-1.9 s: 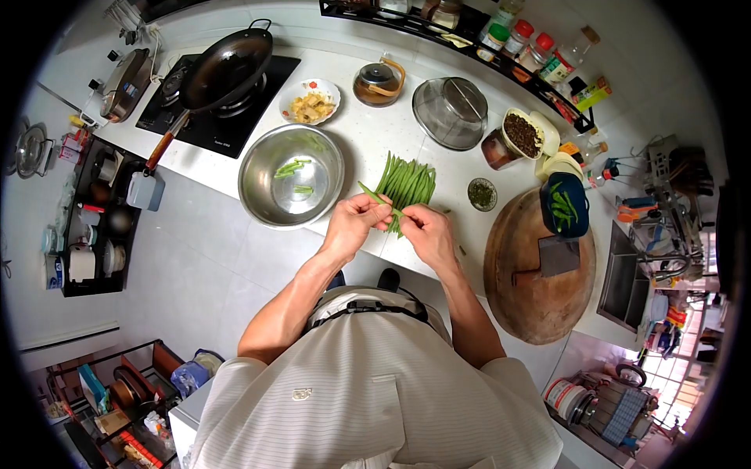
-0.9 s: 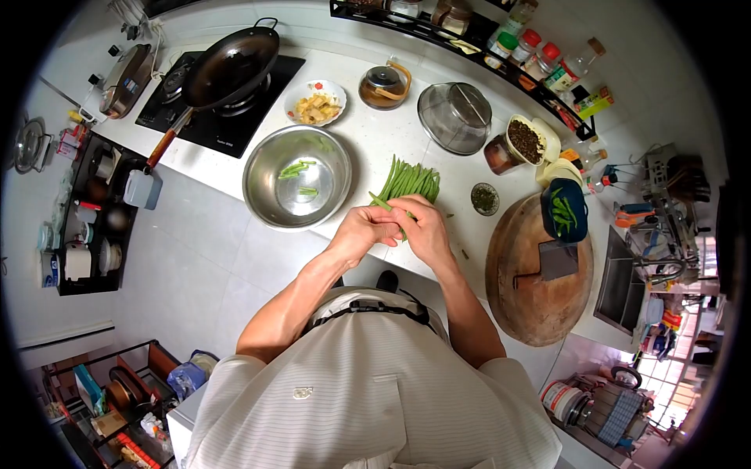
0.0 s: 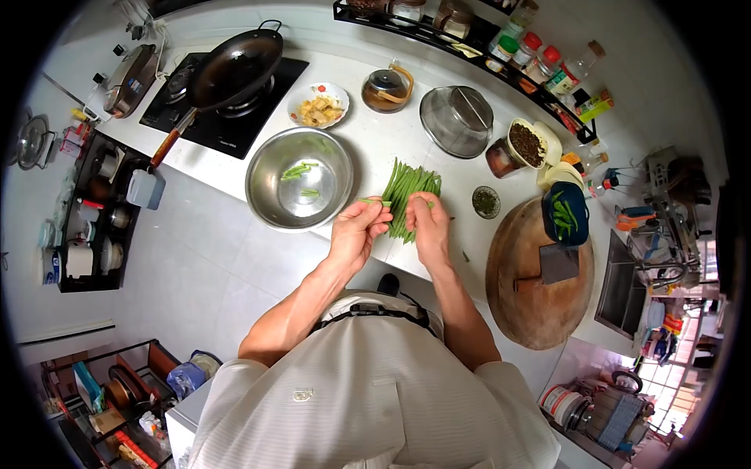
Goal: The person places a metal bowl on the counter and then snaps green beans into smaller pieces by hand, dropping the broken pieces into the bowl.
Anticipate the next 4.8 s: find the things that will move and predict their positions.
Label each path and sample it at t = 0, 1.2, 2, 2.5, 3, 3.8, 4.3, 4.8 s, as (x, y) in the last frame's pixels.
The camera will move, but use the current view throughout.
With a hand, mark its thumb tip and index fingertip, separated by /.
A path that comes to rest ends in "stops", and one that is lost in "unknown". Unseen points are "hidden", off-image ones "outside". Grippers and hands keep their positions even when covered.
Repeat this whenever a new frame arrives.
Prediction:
green bean: (380, 202) (391, 219) (369, 216) (297, 192) hidden hidden hidden hidden
green bean: hidden hidden hidden hidden (386, 212) (374, 168) (375, 171) (401, 192)
left hand: (374, 204)/(379, 201) (393, 225)/(394, 227) (373, 221)/(372, 220) (302, 193)/(293, 177) (347, 232)/(347, 226) (374, 193)/(377, 200) (377, 199)/(380, 204) (384, 223)/(383, 225)
right hand: (416, 198)/(409, 197) (401, 218)/(397, 215) (452, 233)/(454, 229) (358, 201)/(368, 184) (384, 214)/(395, 213) (396, 226)/(398, 216) (393, 226)/(394, 221) (392, 234)/(395, 235)

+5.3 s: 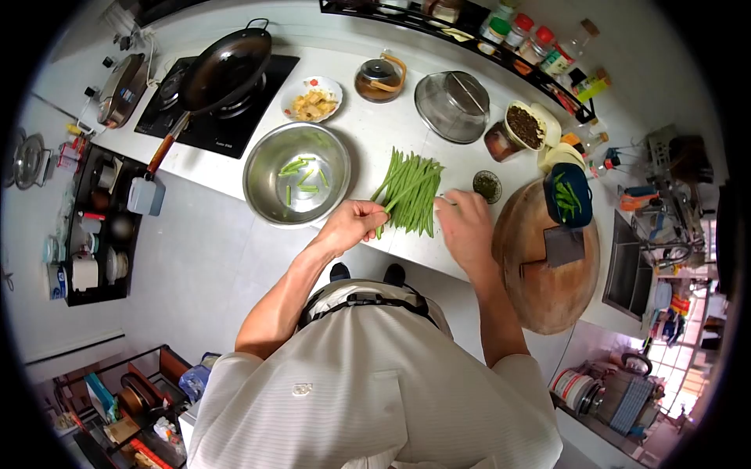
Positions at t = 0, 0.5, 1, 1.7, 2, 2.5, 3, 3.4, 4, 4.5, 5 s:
green bean: (399, 197) (395, 226) (398, 216) (359, 204) (384, 214) (375, 203) (366, 206) (387, 199) (392, 188) (385, 187) (385, 219)
left hand: (386, 217)/(386, 222) (396, 227)/(394, 234) (393, 226)/(395, 220) (361, 187)/(366, 190) (387, 211)/(394, 207) (382, 210)/(380, 206) (356, 182)/(363, 183) (376, 181)/(380, 181) (377, 183)/(381, 184) (370, 182)/(374, 183) (384, 206)/(388, 211)
right hand: (444, 217)/(439, 201) (417, 226)/(411, 216) (408, 224)/(409, 221) (407, 199)/(396, 197) (398, 200)/(384, 198) (392, 200)/(391, 198) (411, 235)/(414, 234) (413, 208)/(414, 201) (404, 196)/(405, 191) (397, 209)/(398, 200) (404, 207)/(399, 198)

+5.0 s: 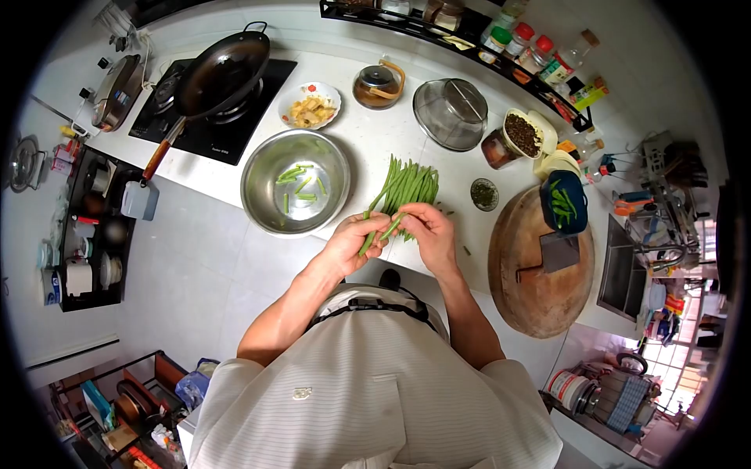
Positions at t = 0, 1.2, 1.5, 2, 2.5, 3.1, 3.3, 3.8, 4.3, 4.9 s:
green bean: (387, 230) (387, 211) (386, 220) (353, 228) (304, 184) hidden hidden hidden hidden hidden
green bean: hidden hidden (381, 197) (381, 197) (381, 197) (389, 180) (400, 178) (412, 178) (407, 180) (424, 204)
left hand: (386, 217)/(389, 222) (384, 208)/(385, 207) (383, 219)/(385, 219) (352, 209)/(362, 207) (315, 181)/(299, 160) (378, 194)/(377, 193) (394, 195)/(393, 196) (409, 197)/(413, 196) (412, 205)/(414, 199) (407, 223)/(407, 213)
right hand: (406, 218)/(400, 209) (402, 229)/(398, 227) (405, 235)/(399, 235) (407, 233)/(405, 237) (442, 239)/(444, 241) (450, 252)/(449, 247) (447, 243)/(446, 238) (424, 225)/(423, 220) (419, 226)/(418, 225) (408, 237)/(409, 236)

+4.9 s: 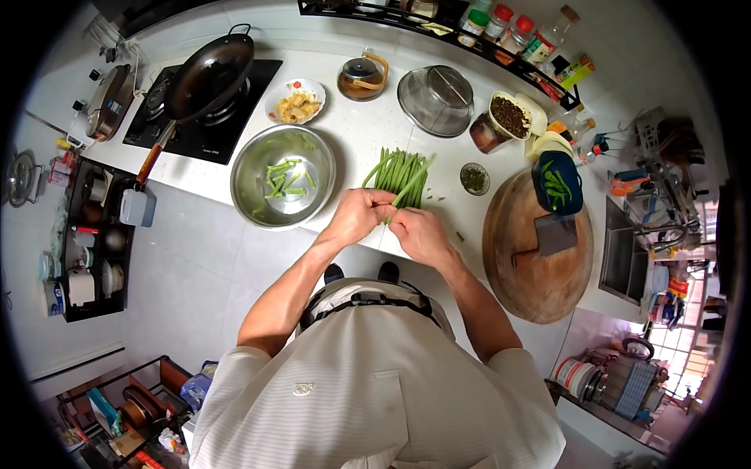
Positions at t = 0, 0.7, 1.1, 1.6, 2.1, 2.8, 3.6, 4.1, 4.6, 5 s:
green bean: (407, 188) (408, 213) (404, 224) (407, 227) (380, 203) (387, 205) (383, 215) (388, 202) (383, 196) (388, 207)
left hand: (393, 208)/(392, 199) (395, 223)/(402, 222) (396, 230)/(399, 228) (397, 228)/(400, 222) (376, 188)/(381, 187) (394, 210)/(394, 215) (387, 206)/(387, 210) (382, 192)/(390, 194) (376, 193)/(381, 189) (381, 201)/(386, 198)
right hand: (395, 223)/(396, 221) (425, 217)/(417, 204) (415, 226)/(412, 221) (412, 227)/(412, 225) (410, 207)/(407, 202) (401, 205)/(394, 198) (402, 207)/(403, 206) (398, 210)/(394, 207) (404, 196)/(399, 197) (408, 190)/(399, 189)

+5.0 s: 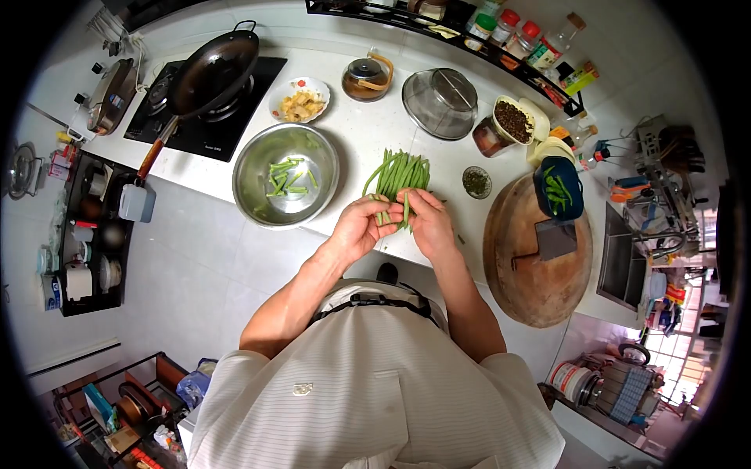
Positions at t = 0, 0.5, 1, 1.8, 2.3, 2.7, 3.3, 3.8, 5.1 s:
green bean: (392, 209) (380, 202) (386, 212) (289, 177) hidden hidden hidden hidden hidden
green bean: (373, 175) (373, 175) (373, 175) (373, 175) (380, 167) (393, 152) (390, 160) (408, 193) (409, 227)
left hand: (384, 202)/(389, 200) (378, 197)/(383, 195) (388, 209)/(389, 207) (297, 182)/(293, 168) (374, 173)/(372, 173) (392, 163)/(393, 164) (388, 165)/(396, 162) (404, 205)/(409, 203) (411, 224)/(411, 230)
right hand: (412, 192)/(402, 191) (404, 216)/(400, 212) (406, 226)/(406, 224) (438, 226)/(438, 225) (452, 228)/(450, 220) (449, 232)/(450, 225) (412, 204)/(408, 201) (404, 234)/(409, 235) (423, 227)/(424, 221)

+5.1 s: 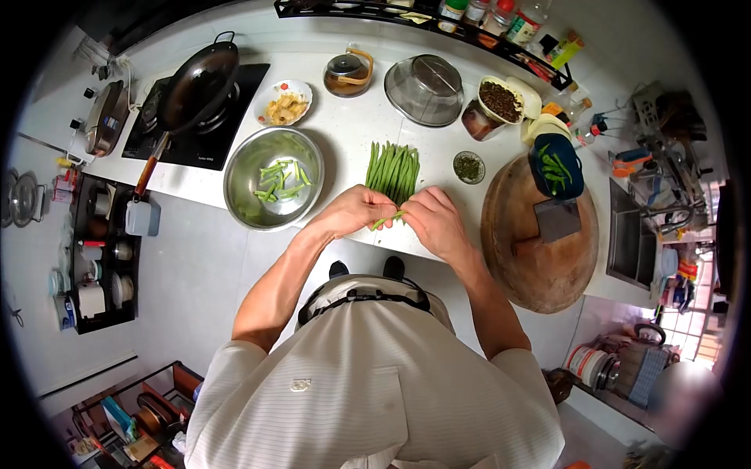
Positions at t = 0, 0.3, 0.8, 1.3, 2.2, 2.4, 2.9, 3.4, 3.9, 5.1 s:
green bean: (390, 218) (392, 212) (369, 193) (385, 208) (379, 195) (378, 189) (394, 197) (388, 225) (378, 196) (359, 197)
left hand: (395, 215)/(396, 221) (390, 213)/(393, 207) (370, 178)/(378, 180) (383, 197)/(390, 197) (369, 178)/(376, 178) (367, 172)/(373, 173) (384, 178)/(389, 177) (395, 219)/(396, 213) (361, 198)/(364, 198) (360, 207)/(365, 208)
right hand: (407, 218)/(407, 211) (400, 216)/(403, 212) (402, 194)/(399, 193) (396, 191)/(383, 186) (418, 211)/(423, 212) (441, 216)/(443, 213) (408, 215)/(411, 214) (388, 244)/(393, 245) (400, 195)/(401, 204) (408, 198)/(403, 201)

